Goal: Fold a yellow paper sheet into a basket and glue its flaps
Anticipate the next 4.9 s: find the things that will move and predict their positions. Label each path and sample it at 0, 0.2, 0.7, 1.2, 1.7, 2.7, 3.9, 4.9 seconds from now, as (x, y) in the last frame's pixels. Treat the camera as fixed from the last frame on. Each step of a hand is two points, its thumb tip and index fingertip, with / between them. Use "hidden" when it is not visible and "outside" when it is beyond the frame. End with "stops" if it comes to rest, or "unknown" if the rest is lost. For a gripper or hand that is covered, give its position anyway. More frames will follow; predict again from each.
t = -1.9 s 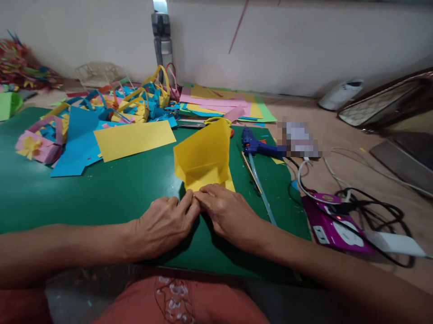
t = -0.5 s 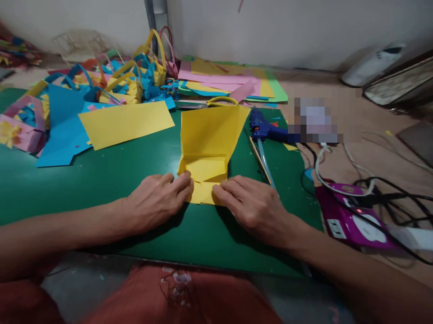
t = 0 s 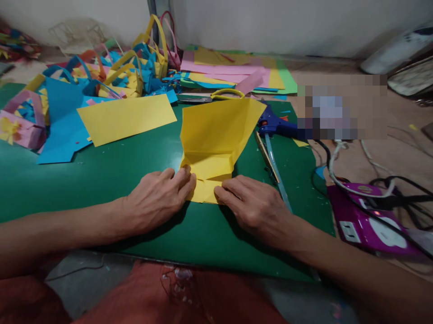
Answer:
folded yellow paper basket: (213, 151) (213, 151) (214, 150) (214, 149) (215, 149) (217, 148) (221, 156) (222, 154)
left hand: (179, 185)/(189, 179) (182, 185)/(191, 178) (185, 184)/(194, 172) (186, 182)/(190, 176) (188, 183)/(193, 176) (187, 183)/(196, 176) (189, 184)/(204, 177) (191, 185)/(207, 177)
right hand: (223, 195)/(219, 196) (223, 196)/(216, 194) (222, 195)/(214, 191) (220, 198)/(206, 187) (219, 194)/(206, 184) (221, 193)/(209, 182) (239, 188)/(225, 175) (221, 201)/(210, 184)

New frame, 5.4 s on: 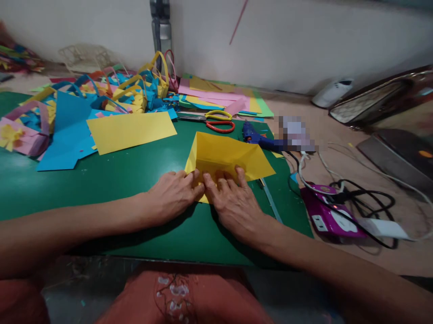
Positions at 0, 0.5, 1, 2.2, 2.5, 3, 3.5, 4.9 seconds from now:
folded yellow paper basket: (222, 162) (219, 160) (215, 157) (213, 154) (216, 155) (216, 163) (218, 166) (215, 157)
left hand: (193, 190)/(202, 184) (191, 190)/(205, 182) (188, 195)/(194, 188) (186, 193)/(190, 190) (186, 193)/(189, 192) (176, 189)/(186, 181) (176, 192)/(190, 189) (187, 195)/(189, 191)
right hand: (219, 193)/(204, 174) (214, 188)/(207, 177) (203, 180)/(197, 173) (191, 176)/(194, 174) (195, 178)/(197, 176) (218, 196)/(210, 191) (236, 212)/(226, 200) (230, 200)/(225, 189)

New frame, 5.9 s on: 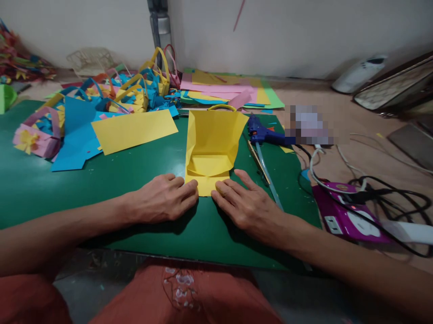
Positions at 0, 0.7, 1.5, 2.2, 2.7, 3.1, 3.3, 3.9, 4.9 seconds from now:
left hand: (190, 199)/(195, 194) (195, 201)/(202, 192) (199, 206)/(202, 192) (201, 206)/(205, 191) (200, 206)/(206, 191) (201, 206)/(206, 190) (200, 206)/(206, 190) (200, 205)/(209, 192) (210, 230)/(207, 194)
right hand: (226, 200)/(214, 193) (223, 200)/(213, 194) (217, 197)/(215, 193) (217, 198)/(215, 196) (216, 200)/(215, 197) (215, 202)/(214, 196) (215, 203)/(213, 195) (216, 206)/(215, 198) (224, 189)/(211, 184)

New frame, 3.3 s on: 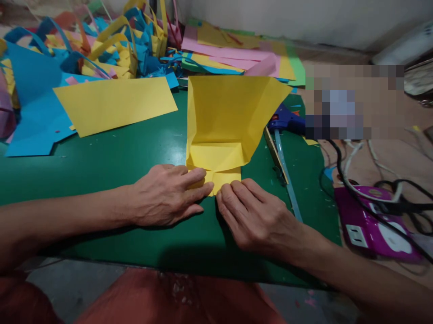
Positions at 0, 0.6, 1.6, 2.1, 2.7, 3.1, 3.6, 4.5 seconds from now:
left hand: (203, 208)/(209, 187) (202, 206)/(213, 190) (213, 239)/(211, 192) (220, 244)/(210, 196) (218, 241)/(216, 190) (218, 241)/(216, 190) (219, 239)/(213, 192) (217, 234)/(212, 194)
right hand: (221, 205)/(219, 194) (222, 208)/(220, 197) (233, 189)/(216, 180) (248, 190)/(233, 181) (235, 187)/(220, 172) (236, 186)/(221, 171) (233, 172)/(226, 171) (229, 172)/(230, 178)

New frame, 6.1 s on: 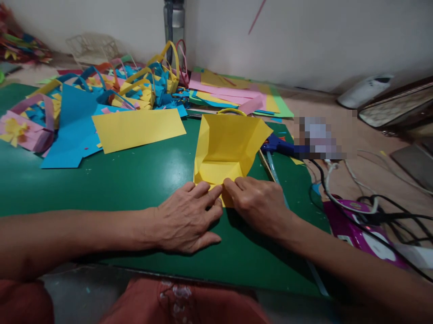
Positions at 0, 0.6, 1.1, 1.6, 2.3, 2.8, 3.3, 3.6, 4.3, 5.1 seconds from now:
right hand: (234, 187)/(233, 192) (233, 186)/(233, 192) (232, 190)/(229, 190) (238, 200)/(221, 187) (238, 202)/(219, 182) (238, 192)/(225, 170) (242, 187)/(233, 174) (239, 193)/(229, 174) (233, 204)/(214, 193) (287, 160)/(282, 159)

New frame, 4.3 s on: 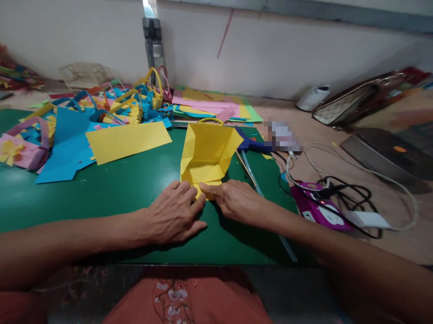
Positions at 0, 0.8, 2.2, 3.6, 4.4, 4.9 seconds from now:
folded yellow paper basket: (207, 159) (205, 163) (204, 164) (203, 168) (204, 166) (203, 163)
blue hot glue gun: (248, 143) (246, 142) hidden (240, 154) (239, 150) (258, 123)
left hand: (206, 224)/(202, 199) (205, 221)/(207, 203) (204, 221)/(207, 202) (207, 214)/(211, 203) (204, 219)/(211, 201) (205, 221)/(208, 201)
right hand: (215, 196)/(200, 190) (255, 155)/(253, 155) unknown

